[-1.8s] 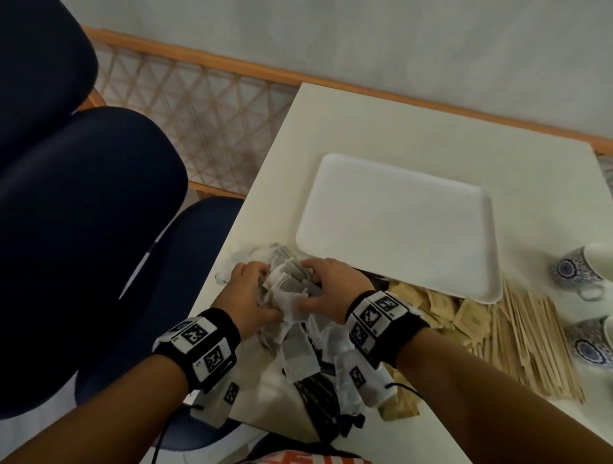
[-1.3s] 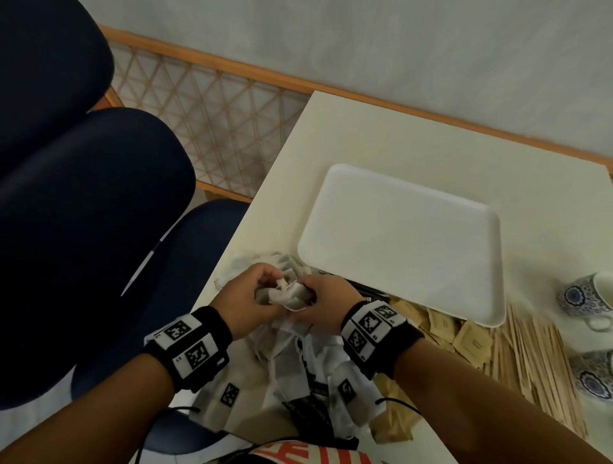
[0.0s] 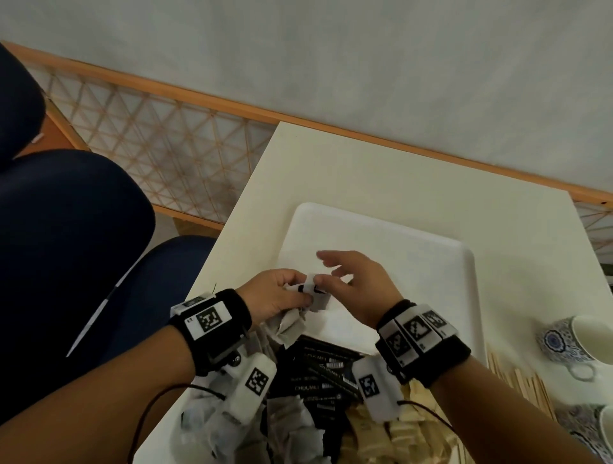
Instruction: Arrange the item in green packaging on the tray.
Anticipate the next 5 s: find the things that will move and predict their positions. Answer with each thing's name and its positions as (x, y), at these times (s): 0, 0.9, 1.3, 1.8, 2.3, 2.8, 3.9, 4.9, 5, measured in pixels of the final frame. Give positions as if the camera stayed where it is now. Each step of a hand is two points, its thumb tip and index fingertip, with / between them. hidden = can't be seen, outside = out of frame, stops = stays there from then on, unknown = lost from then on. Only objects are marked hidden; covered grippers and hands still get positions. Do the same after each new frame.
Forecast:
small bunch of white tea bags: (290, 319) (288, 264) (289, 248) (302, 252) (299, 245) (296, 238) (295, 239) (300, 251) (300, 253)
tea bag with green tag: (315, 291) (322, 226) (311, 203) (312, 197) stops
tea bag with green tag: hidden (296, 238) (301, 223) (317, 226) (333, 207) (332, 204) (333, 190) stops
left hand: (311, 299)/(315, 289) (299, 256)/(301, 238) (302, 236)/(300, 220) (316, 237)/(312, 220) (316, 234)/(308, 218) (309, 224)/(305, 210) (306, 222)/(304, 211) (307, 224)/(309, 217) (309, 227)/(312, 218)
right hand: (317, 276)/(313, 257) (327, 215)/(314, 213) (318, 192)/(308, 187) (314, 218)/(304, 208) (334, 205)/(328, 205) (338, 200)/(333, 198) (336, 215)/(323, 209) (325, 219)/(319, 204) (322, 214)/(319, 205)

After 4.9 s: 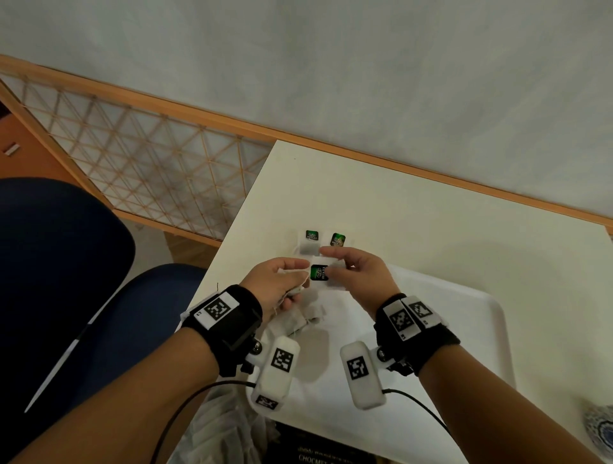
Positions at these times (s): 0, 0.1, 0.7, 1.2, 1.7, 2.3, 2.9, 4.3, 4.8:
tea bag with green tag: (323, 274) (320, 271) (315, 274) (304, 253) (307, 248) stops
tea bag with green tag: hidden hidden hidden (263, 275) (278, 267) (295, 278) (312, 267) (332, 255) (332, 247)
left hand: (305, 275)/(308, 266) (307, 279)/(310, 268) (311, 276)/(302, 280) (256, 262)/(272, 245) (275, 259)/(284, 243) (302, 266)/(310, 254) (311, 267)/(310, 267) (308, 329)/(296, 297) (295, 317)/(292, 311)
right hand: (327, 270)/(319, 253) (323, 265)/(320, 255) (316, 266)/(312, 260) (318, 236)/(308, 237) (316, 233)/(308, 227) (317, 266)/(308, 256) (324, 258)/(315, 253) (342, 240)/(330, 239) (310, 319)/(303, 304)

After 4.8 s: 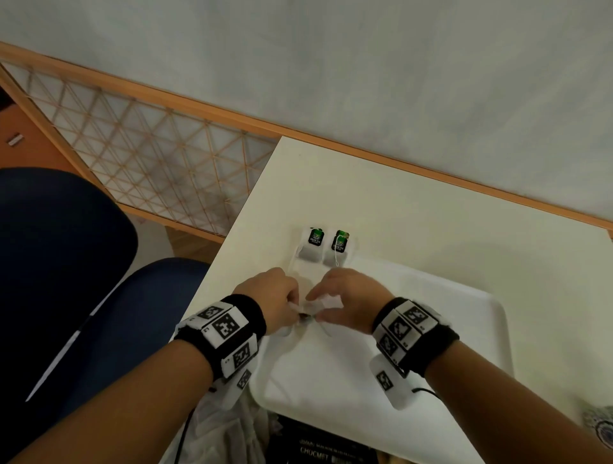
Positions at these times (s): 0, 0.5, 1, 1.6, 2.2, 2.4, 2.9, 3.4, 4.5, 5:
tea bag with green tag: hidden (322, 275) (309, 251) (307, 252) (329, 287) (329, 282) (335, 267) (338, 253) (339, 244) (339, 244)
tea bag with green tag: hidden (280, 262) (272, 269) hidden hidden hidden (288, 265) (290, 266) (302, 268) (310, 255)
left hand: (299, 312)/(295, 306) (293, 265)/(285, 274) (267, 253)/(274, 262) (288, 252)/(293, 255) (329, 283)/(332, 261) (324, 274)/(322, 272) (295, 271)/(298, 253) (296, 270)/(294, 246) (292, 260)/(296, 246) (298, 271)/(288, 240)
right hand: (313, 314)/(307, 299) (330, 268)/(329, 273) (318, 246)/(313, 244) (315, 241)/(313, 235) (323, 277)/(321, 280) (328, 267)/(318, 267) (339, 260)/(330, 257) (332, 245)/(323, 229) (309, 265)/(307, 256) (317, 242)/(312, 235)

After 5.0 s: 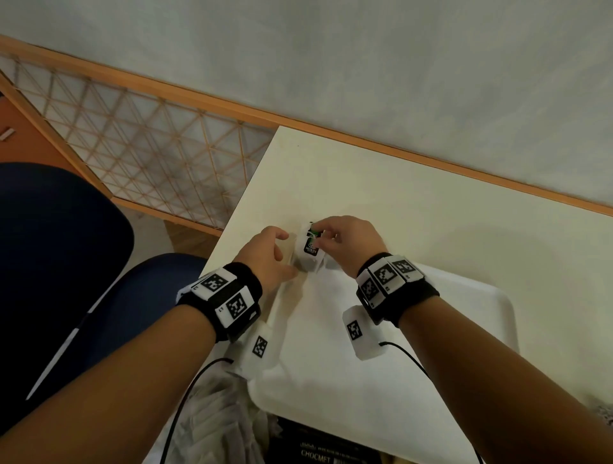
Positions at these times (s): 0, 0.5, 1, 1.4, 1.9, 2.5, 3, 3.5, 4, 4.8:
large bunch of white tea bags: hidden hidden hidden (206, 440) outside (236, 439) outside (178, 453) (242, 448) (268, 351)
tea bag with green tag: hidden hidden hidden hidden hidden hidden hidden outside (281, 428) (306, 342)
left hand: (298, 268)/(286, 236) (306, 265)/(291, 226) (248, 324)/(245, 304) outside/(185, 395) outside/(203, 447) (203, 435)/(237, 452) (185, 454)/(195, 447) (192, 418)/(204, 411) (282, 449)/(289, 426) (293, 347)/(302, 346)
right hand: (317, 238)/(312, 230) (336, 277)/(326, 270) (292, 365)/(275, 363) outside/(227, 409) outside/(217, 445) (237, 450)/(242, 437) outside/(226, 431) outside (284, 414)/(280, 407) (327, 322)/(314, 318)

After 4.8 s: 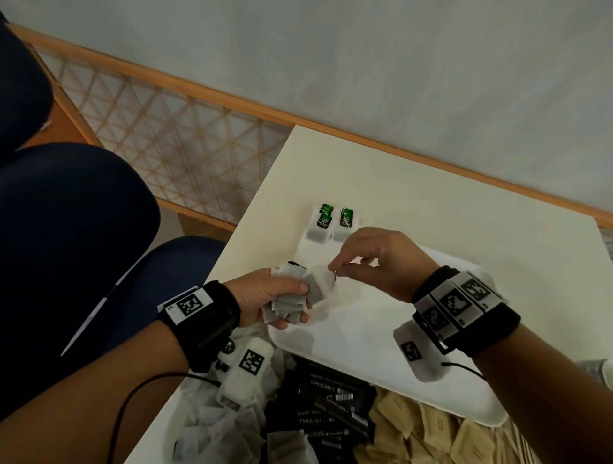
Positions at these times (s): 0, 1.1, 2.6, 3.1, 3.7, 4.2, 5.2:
large bunch of white tea bags: (288, 294) (296, 269) (296, 255) (296, 260) (282, 242) (286, 249) (302, 259)
tea bag with green tag: (321, 282) (344, 248) (345, 211) stops
tea bag with green tag: hidden hidden (322, 248) (322, 256) (318, 237) (314, 228) (317, 224)
left hand: (309, 289)/(315, 294) (310, 263)/(319, 261) (317, 248)/(312, 251) (319, 242)/(317, 254) (295, 240)/(298, 229) (297, 244)/(293, 243) (322, 247)/(318, 251)
right hand: (337, 269)/(328, 265) (354, 242)/(345, 238) (330, 234)/(325, 232) (332, 247)/(317, 244) (328, 226)/(308, 228) (327, 215)/(302, 208) (349, 245)/(321, 245)

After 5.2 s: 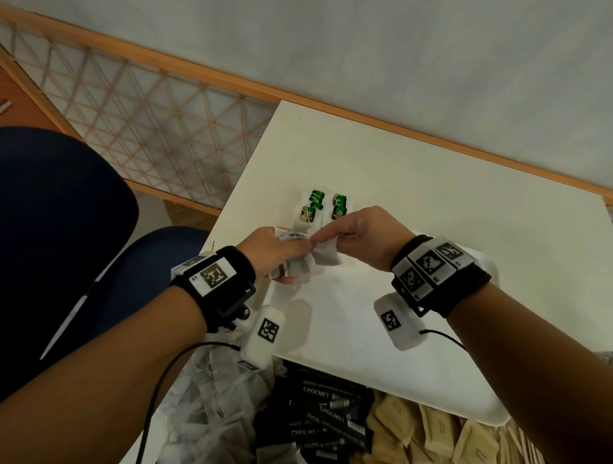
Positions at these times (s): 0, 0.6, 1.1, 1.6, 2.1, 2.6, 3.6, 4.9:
large bunch of white tea bags: (291, 255) (286, 242) (285, 242) (290, 242) (284, 244) (263, 240) (282, 254) (279, 233)
tea bag with green tag: (326, 250) (336, 230) (337, 226) (340, 224) hidden hidden hidden hidden
tea bag with green tag: hidden hidden hidden hidden (313, 246) (316, 239) hidden (307, 226)
tea bag with green tag: hidden hidden hidden hidden hidden hidden (292, 232) (340, 233)
left hand: (313, 241)/(309, 245) (296, 236)/(291, 233) (295, 234)/(296, 234) (299, 237)/(291, 236) (310, 225)/(304, 238) (281, 217)/(284, 223) (301, 237)/(307, 236) (284, 240)/(294, 219)
right hand: (343, 238)/(311, 240) (347, 223)/(320, 210) (346, 206)/(318, 192) (351, 199)/(325, 194) (336, 226)/(305, 224) (325, 231)/(315, 230) (293, 216)/(287, 217) (352, 213)/(333, 214)

